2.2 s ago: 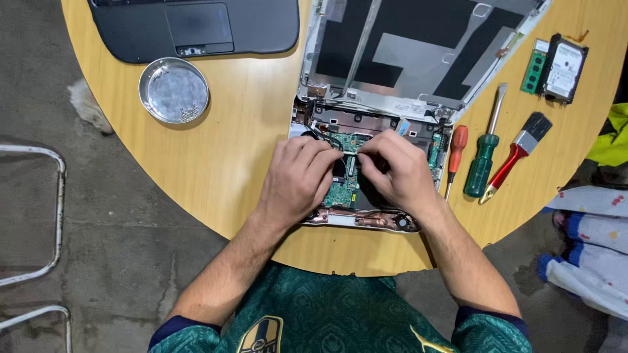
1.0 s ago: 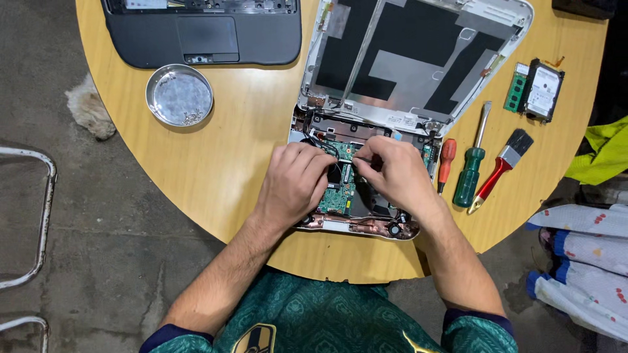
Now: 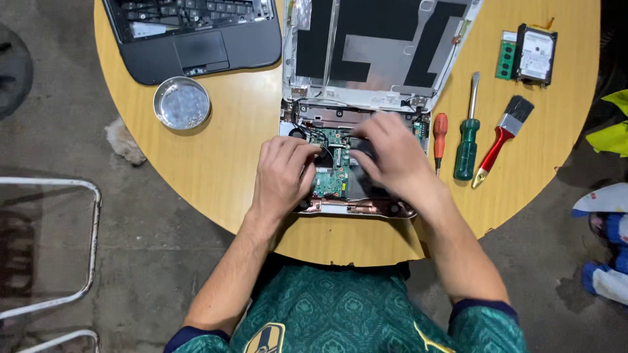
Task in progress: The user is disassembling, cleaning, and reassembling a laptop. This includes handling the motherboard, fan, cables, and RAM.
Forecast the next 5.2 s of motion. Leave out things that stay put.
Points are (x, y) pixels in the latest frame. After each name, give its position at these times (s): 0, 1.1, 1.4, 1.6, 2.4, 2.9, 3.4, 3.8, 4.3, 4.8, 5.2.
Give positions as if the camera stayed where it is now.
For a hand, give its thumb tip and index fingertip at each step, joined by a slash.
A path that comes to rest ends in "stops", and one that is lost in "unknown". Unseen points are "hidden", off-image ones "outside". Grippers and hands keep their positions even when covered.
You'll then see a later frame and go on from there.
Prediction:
left hand: (309, 158)/(316, 150) (330, 163)/(317, 148) (307, 153)/(312, 143) (289, 160)/(302, 139) (319, 153)/(328, 146) (306, 143)/(309, 138) (302, 158)/(304, 158) (306, 162)/(306, 159) (299, 163)/(303, 156) (307, 157)/(297, 152) (303, 159)/(298, 156)
right hand: (357, 153)/(356, 136) (469, 176)/(472, 177) (463, 173)/(468, 174) (458, 172)/(461, 172) (454, 170)/(459, 170) (454, 170)/(458, 170) (453, 172)/(458, 173) (453, 172)/(457, 174) (450, 172)/(455, 172) (460, 173)/(465, 173) (466, 167)/(471, 168)

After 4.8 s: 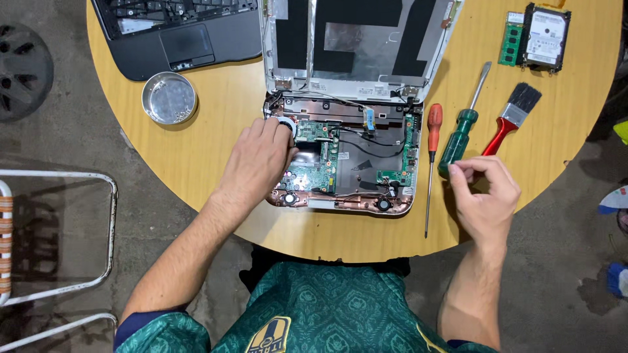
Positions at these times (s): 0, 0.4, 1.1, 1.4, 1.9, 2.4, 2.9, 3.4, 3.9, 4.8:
red-handled paintbrush: (505, 126) (505, 126) (505, 126) (505, 126) (505, 126) (505, 126) (505, 126) (506, 126) (555, 143) (344, 139)
black rectangular plastic film: (306, 149) (305, 150) (303, 153) (304, 153) (307, 154) (308, 152) (301, 140) (304, 137) (302, 132) (292, 125)
left hand: (293, 149)/(283, 144) (289, 152)/(282, 148) (301, 147)/(297, 143) (303, 143)/(299, 142) (301, 142)/(299, 143) (301, 142)/(295, 143) (295, 134)/(293, 135) (299, 133)/(297, 131) (293, 132)/(295, 117) (276, 124)/(272, 109)
right hand: (453, 165)/(458, 165) (460, 159)/(465, 161) (339, 164)/(337, 156) (317, 166)/(317, 154) (315, 163)/(319, 154) (318, 163)/(323, 155) (328, 166)/(324, 152) (508, 143)/(495, 125) (554, 131)/(561, 138) (330, 140)/(329, 136)

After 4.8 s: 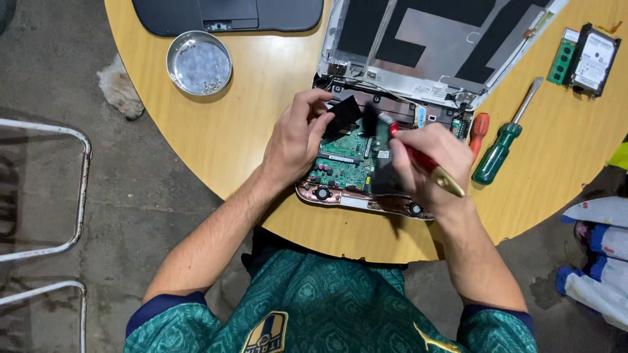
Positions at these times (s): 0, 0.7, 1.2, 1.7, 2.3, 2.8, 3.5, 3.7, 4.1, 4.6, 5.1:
red-handled paintbrush: (404, 140) (395, 151) (417, 156) (407, 134) (415, 117) (392, 125) (429, 120) (447, 103) (477, 156) (531, 171) (530, 172)
black rectangular plastic film: (341, 115) (341, 115) (340, 115) (340, 113) (339, 112) (338, 113) (334, 124) (344, 125) (343, 126) (348, 116) (348, 133)
left hand: (329, 113)/(328, 96) (325, 111)/(324, 93) (326, 113)/(324, 96) (323, 109)/(321, 93) (321, 108)/(318, 92) (320, 109)/(317, 93) (338, 125)/(343, 115) (341, 126)/(343, 122) (340, 126)/(337, 123) (338, 127)/(343, 98) (346, 137)/(352, 126)
right hand: (393, 141)/(393, 136) (386, 153)/(383, 149) (405, 148)/(405, 145) (390, 132)/(390, 128) (395, 121)/(390, 114) (382, 128)/(376, 125) (442, 101)/(421, 107) (458, 91)/(437, 88) (490, 157)/(472, 147) (532, 150)/(548, 147) (366, 128)/(364, 121)

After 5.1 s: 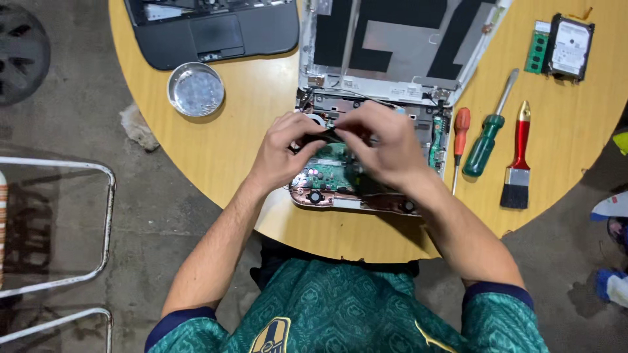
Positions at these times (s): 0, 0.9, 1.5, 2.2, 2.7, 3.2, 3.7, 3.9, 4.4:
black rectangular plastic film: (324, 136) (348, 151) (332, 151) (327, 151) (326, 153) (323, 152) (326, 151) (327, 149) (334, 153)
black cable with silver connector: hidden (301, 157) (290, 157) hidden hidden hidden hidden (277, 144) (277, 144)
left hand: (325, 141)/(328, 130) (312, 146)/(319, 138) (293, 144)/(303, 143) (292, 141)/(302, 142) (294, 141)/(302, 141) (298, 146)/(308, 147) (313, 153)/(315, 159) (320, 157)/(324, 159) (324, 161)/(336, 158)
right hand: (337, 129)/(334, 123) (366, 140)/(369, 121) (350, 147)/(350, 137) (346, 146)/(345, 136) (343, 149)/(342, 139) (341, 149)/(341, 141) (338, 149)/(340, 145) (340, 143)/(346, 138) (356, 158)/(352, 152)

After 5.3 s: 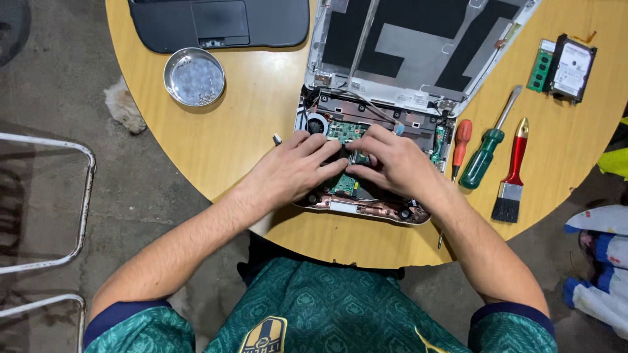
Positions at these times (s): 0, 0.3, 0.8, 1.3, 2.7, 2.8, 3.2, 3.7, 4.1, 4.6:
black rectangular plastic film: (339, 156) (338, 153) (337, 151) (334, 148) (337, 150) (335, 152) (334, 151) (325, 146) (322, 148) (321, 150)
left hand: (326, 166)/(342, 159) (321, 170)/(335, 161) (328, 163)/(329, 165) (317, 160)/(317, 163) (325, 177)/(342, 155) (319, 172)/(339, 155) (319, 177)/(331, 161) (315, 172)/(329, 157) stops
right hand: (349, 167)/(351, 151) (350, 167)/(354, 155) (350, 166)/(350, 158) (341, 169)/(348, 161) (459, 180)/(462, 178) (441, 181)/(446, 177) (362, 157)/(360, 143) (338, 151)/(340, 139) (335, 150)/(340, 142) (339, 145)/(342, 145)

